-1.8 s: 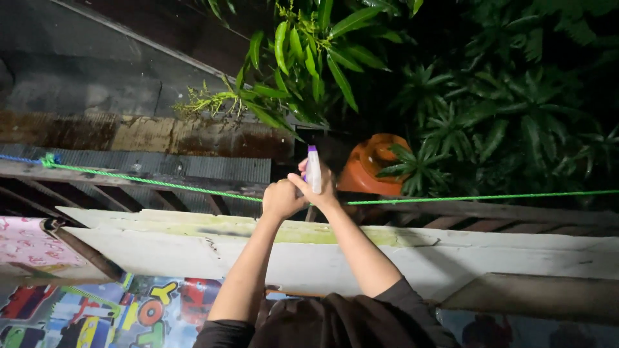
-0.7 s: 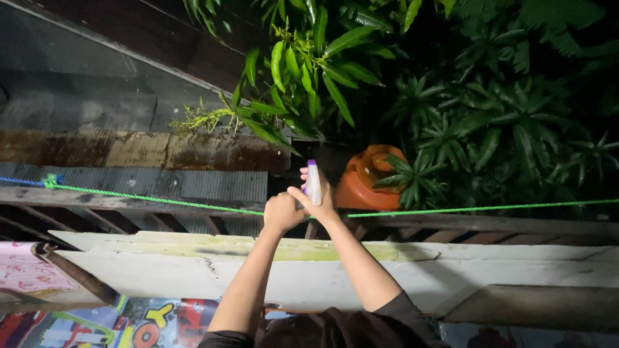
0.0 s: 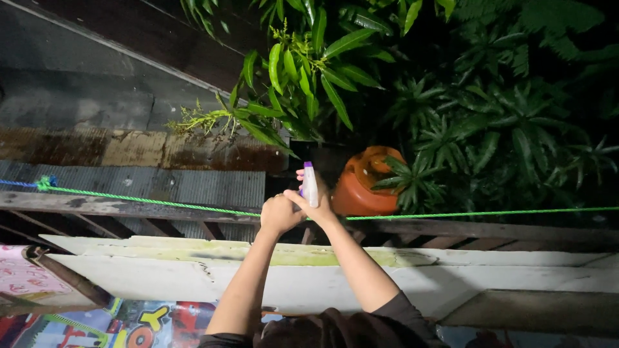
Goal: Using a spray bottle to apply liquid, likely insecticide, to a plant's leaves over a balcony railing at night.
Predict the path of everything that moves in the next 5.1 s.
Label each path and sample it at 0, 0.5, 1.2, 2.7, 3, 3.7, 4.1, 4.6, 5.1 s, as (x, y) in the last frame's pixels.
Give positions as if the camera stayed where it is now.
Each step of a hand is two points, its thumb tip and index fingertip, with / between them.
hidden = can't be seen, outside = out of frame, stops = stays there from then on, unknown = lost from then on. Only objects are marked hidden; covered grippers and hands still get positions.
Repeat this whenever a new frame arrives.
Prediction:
clear spray bottle with purple nozzle: (309, 188) (308, 187) (299, 178) (305, 181) (305, 184) stops
left hand: (308, 210)/(293, 201) (309, 210)/(294, 199) (295, 190)/(290, 193) (308, 206)/(296, 192) (309, 205)/(298, 191) (296, 200)/(299, 185) (297, 204)/(296, 187) stops
right hand: (285, 192)/(298, 174) (284, 192)/(297, 171) (287, 189)/(295, 165) (319, 176)/(320, 149) (291, 210)/(301, 163) (283, 201)/(294, 171) stops

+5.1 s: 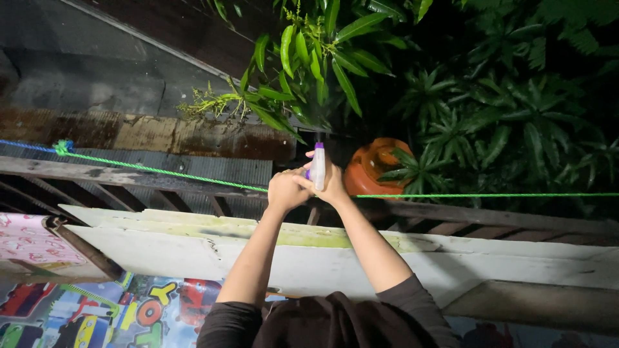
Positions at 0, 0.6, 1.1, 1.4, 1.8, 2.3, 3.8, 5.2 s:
left hand: (311, 187)/(305, 173) (316, 190)/(302, 182) (319, 211)/(310, 183) (308, 201)/(303, 200) (312, 186)/(303, 199) (310, 189)/(304, 190) (306, 192)/(304, 193) (304, 189)/(301, 192)
right hand: (296, 179)/(307, 154) (299, 170)/(311, 152) (309, 171)/(319, 154) (310, 173)/(317, 161) (311, 171)/(317, 160) (311, 168)/(321, 157) (310, 171)/(324, 161) (309, 168)/(328, 161)

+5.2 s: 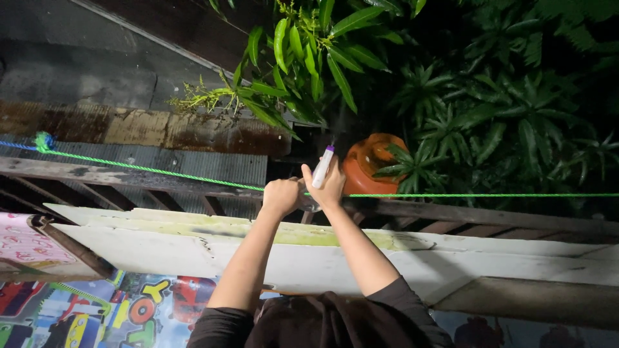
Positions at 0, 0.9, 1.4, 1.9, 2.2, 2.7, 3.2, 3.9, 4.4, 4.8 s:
clear spray bottle with purple nozzle: (320, 174) (317, 188) (316, 194) (312, 193) (315, 190) (314, 191) (318, 182) (323, 172) (323, 165) (326, 166)
left hand: (299, 187)/(296, 190) (303, 206)/(302, 199) (311, 215)/(306, 201) (302, 208)/(297, 205) (312, 214)/(299, 202) (309, 213)/(298, 203) (311, 207)/(303, 191) (300, 193)/(302, 179) (300, 187)/(298, 180) (298, 185)/(300, 173)
right hand: (304, 166)/(323, 158) (306, 171)/(309, 162) (303, 173)/(305, 167) (295, 179)/(297, 163) (299, 176)/(299, 162) (297, 178)/(298, 162) (302, 173)/(308, 160) (302, 168)/(319, 156) (299, 172)/(316, 145) (299, 168)/(317, 145)

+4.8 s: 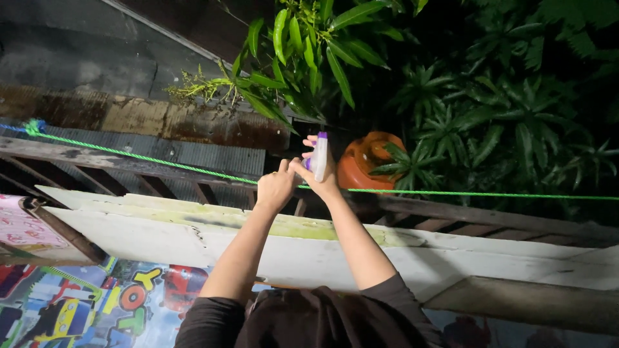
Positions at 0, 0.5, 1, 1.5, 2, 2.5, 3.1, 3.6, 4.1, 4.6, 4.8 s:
clear spray bottle with purple nozzle: (318, 160) (319, 162) (318, 165) (317, 164) (316, 167) (307, 166) (309, 167) (314, 167) (311, 166) stops
left hand: (290, 179)/(292, 167) (290, 177)/(293, 164) (289, 178)/(297, 163) (286, 177)/(296, 163) (286, 180)/(295, 165) (288, 180)/(290, 174) (294, 182)/(291, 177) (293, 184)/(293, 182) (306, 196)/(288, 183) (310, 204)/(290, 186) (307, 205)/(288, 187)
right hand: (291, 161)/(309, 139) (293, 159)/(311, 144) (296, 161)/(311, 149) (296, 159)/(312, 142) (296, 162)/(311, 148) (289, 162)/(298, 147) (291, 165)/(299, 150) (297, 167)/(306, 148) (289, 170)/(297, 148) (292, 172)/(296, 156) (290, 173)/(294, 156)

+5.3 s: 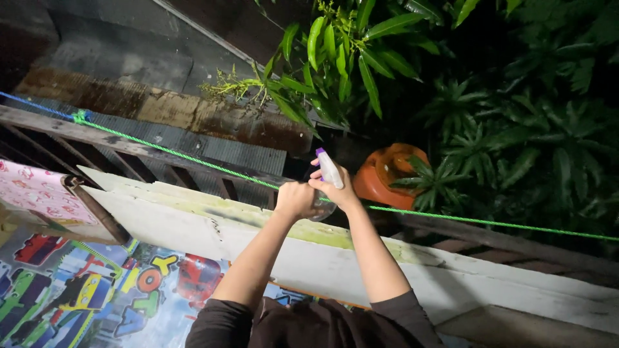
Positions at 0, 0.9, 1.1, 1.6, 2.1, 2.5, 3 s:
clear spray bottle with purple nozzle: (327, 181) (327, 182) (327, 182) (328, 181) (332, 178) (336, 178) (340, 176)
right hand: (309, 182)/(312, 162) (309, 182)/(313, 163) (309, 181)/(314, 162) (310, 180)/(316, 165) (315, 173)/(324, 163) (317, 170)/(329, 164) (327, 169)/(337, 164)

